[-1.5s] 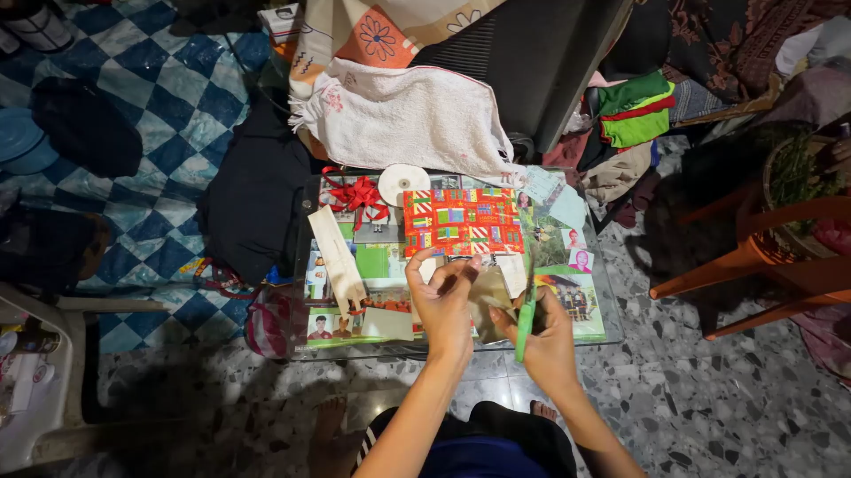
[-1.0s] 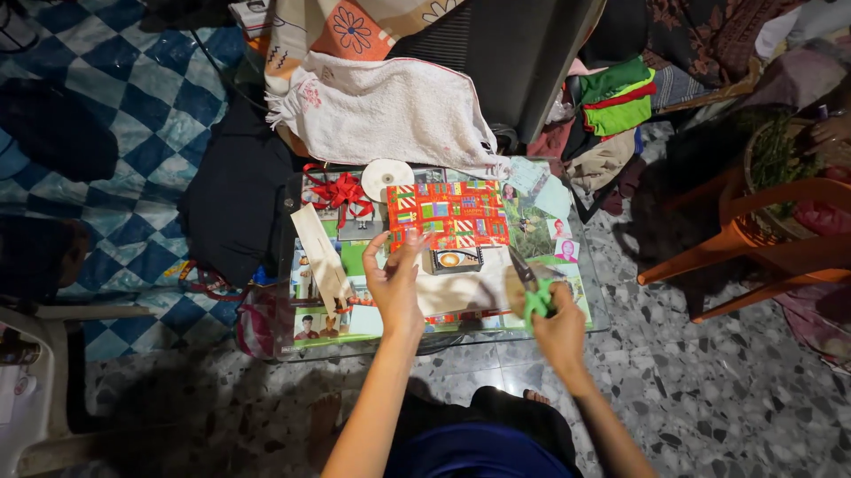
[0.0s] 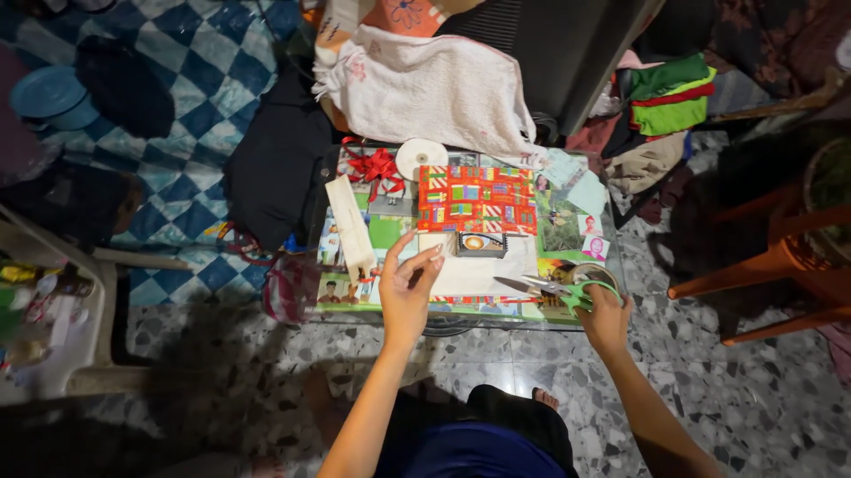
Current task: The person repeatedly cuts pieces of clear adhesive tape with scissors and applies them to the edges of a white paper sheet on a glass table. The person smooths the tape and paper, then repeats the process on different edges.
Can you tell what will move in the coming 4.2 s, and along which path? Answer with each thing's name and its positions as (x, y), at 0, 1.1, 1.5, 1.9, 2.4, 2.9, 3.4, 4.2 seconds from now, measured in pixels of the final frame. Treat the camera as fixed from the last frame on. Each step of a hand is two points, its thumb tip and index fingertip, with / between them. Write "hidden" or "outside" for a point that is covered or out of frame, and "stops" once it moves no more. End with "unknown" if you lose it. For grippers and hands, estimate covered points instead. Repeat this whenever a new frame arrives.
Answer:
green-handled scissors: (561, 289) (546, 256) (528, 249) (557, 247) (563, 302) stops
left hand: (438, 261)/(414, 233) (480, 295)/(448, 253) (489, 291)/(491, 281) (483, 296)/(490, 284) (486, 286)/(490, 265) (496, 289)/(501, 265) (496, 287)/(502, 263) (494, 284)/(500, 255)
right hand: (577, 308)/(585, 292) (508, 269)/(526, 269) (502, 267)/(511, 266) (545, 279)/(547, 256) (570, 332)/(559, 313) (558, 322)/(550, 309) (558, 322)/(556, 313) (562, 323)/(549, 306)

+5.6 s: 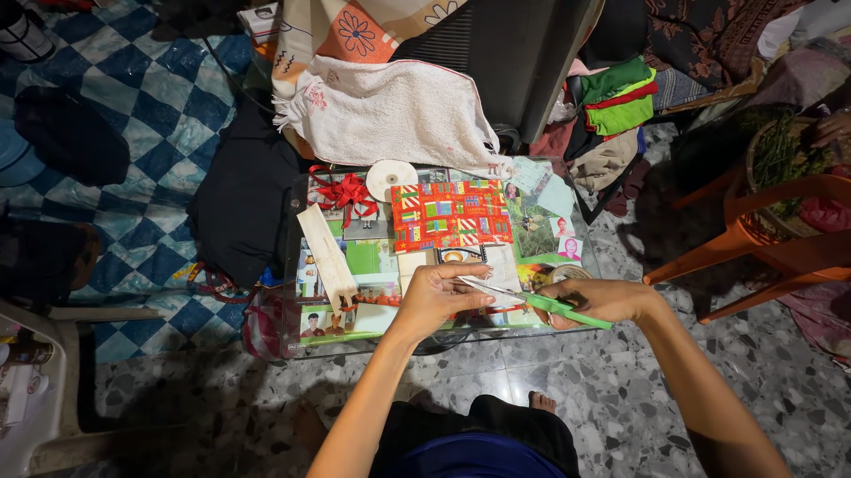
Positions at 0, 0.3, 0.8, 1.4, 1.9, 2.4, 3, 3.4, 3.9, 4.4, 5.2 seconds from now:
green-handled scissors: (540, 301) (538, 302) (539, 305) (536, 306) (536, 310) (534, 310) (560, 258) (548, 247) (539, 253) (464, 284) (371, 283)
left hand: (484, 299)/(487, 270) (485, 300)/(489, 273) (489, 302)/(493, 274) (488, 302)/(492, 274) (491, 305)/(495, 277) (487, 306)/(496, 278) (469, 292)/(464, 233) (482, 297)/(473, 246) (416, 273)/(436, 269) (412, 301)/(406, 306) (304, 407)/(305, 404)
right hand: (546, 325)/(540, 318) (546, 327)/(542, 318) (545, 333)/(534, 323) (545, 330)/(536, 316) (542, 336)/(528, 318) (539, 341)/(530, 330) (528, 285)/(529, 263) (491, 268)/(513, 265) (496, 255)/(513, 259) (426, 313)/(438, 309) (366, 302)/(384, 290)

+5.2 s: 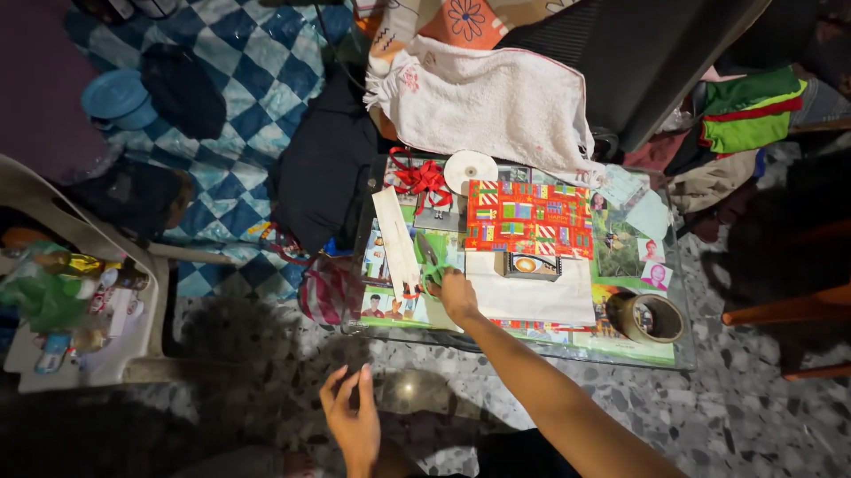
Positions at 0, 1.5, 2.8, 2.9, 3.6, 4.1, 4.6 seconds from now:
left hand: (366, 377)/(366, 374) (520, 336)/(525, 314) (582, 360)/(575, 320) (574, 356)/(575, 320) (556, 357)/(564, 328) (558, 357)/(572, 328) (571, 321)/(562, 303)
right hand: (429, 285)/(447, 277) (538, 318)/(530, 315) (592, 317)/(590, 318) (590, 317)/(589, 319) (585, 317)/(603, 326) (581, 315)/(606, 323) (599, 326)/(601, 331)

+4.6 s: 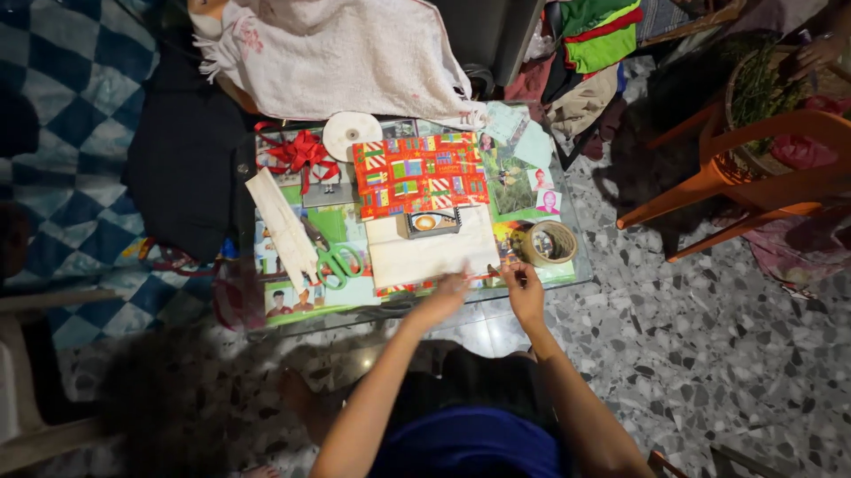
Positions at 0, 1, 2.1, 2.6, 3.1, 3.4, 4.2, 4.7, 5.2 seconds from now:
left hand: (471, 276)/(464, 258) (388, 269)/(405, 244) (441, 270)/(431, 246) (443, 257)/(425, 260) (433, 298)/(428, 282) (444, 315)/(441, 283) (444, 315)/(425, 277) (426, 317)/(411, 278) (416, 325)/(404, 282)
right hand: (506, 269)/(509, 273) (451, 274)/(445, 278) (454, 269)/(450, 269) (455, 256)/(449, 261) (509, 248)/(504, 251) (475, 263)/(473, 261) (447, 276)/(451, 276) (443, 275)/(441, 275) (433, 284)/(437, 281)

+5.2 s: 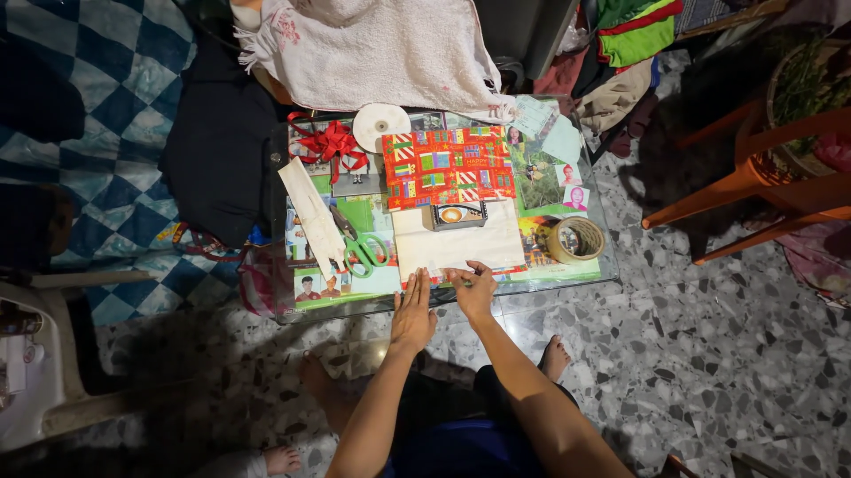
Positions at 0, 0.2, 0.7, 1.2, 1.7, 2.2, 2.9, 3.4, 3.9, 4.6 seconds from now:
roll of clear brownish tape: (576, 240) (576, 240) (576, 240) (576, 240) (576, 240) (576, 240) (576, 240) (571, 246) (467, 257) (340, 289)
left hand: (433, 314)/(423, 271) (433, 315)/(427, 272) (429, 316)/(442, 275) (432, 313)/(431, 271) (433, 311)/(432, 277) (435, 300)/(437, 269) (436, 302)/(439, 265) (440, 319)/(421, 273) (455, 273)/(427, 238) (326, 281)/(326, 277)
right hand: (451, 274)/(455, 271) (448, 276)/(449, 273) (445, 278)/(445, 273) (447, 274)/(448, 270) (440, 274)/(461, 262) (443, 274)/(451, 267) (535, 257)/(536, 250) (570, 265)/(574, 258) (487, 283)/(485, 277) (378, 256)/(388, 248)

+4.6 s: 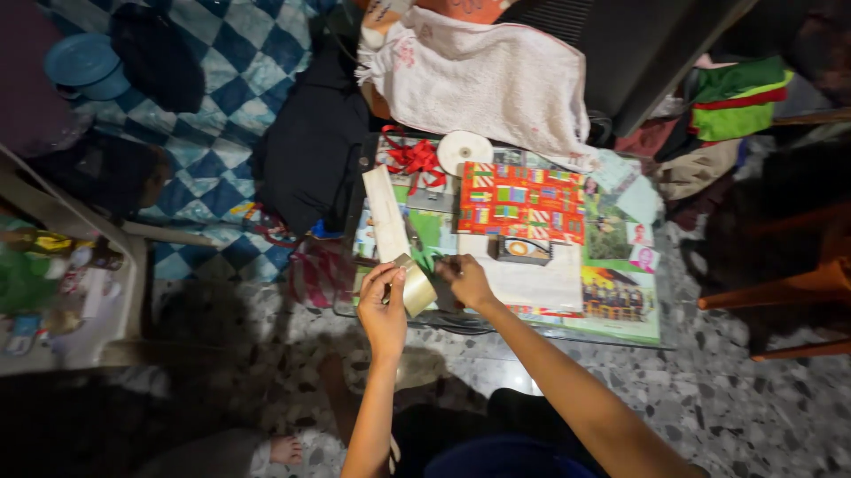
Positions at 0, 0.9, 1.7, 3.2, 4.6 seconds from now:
green-handled scissors: (425, 260) (568, 285) (579, 310) (576, 298) (628, 319)
roll of clear brownish tape: (412, 285) (495, 292) (534, 284) (535, 306) (553, 323)
left hand: (402, 275)/(401, 271) (481, 253)/(481, 262) (531, 269)/(531, 275) (556, 296)/(545, 268) (570, 325)/(571, 281)
right hand: (439, 267)/(448, 262) (525, 310)/(536, 295) (538, 308)/(558, 313) (550, 310)/(563, 305) (636, 360)/(643, 333)

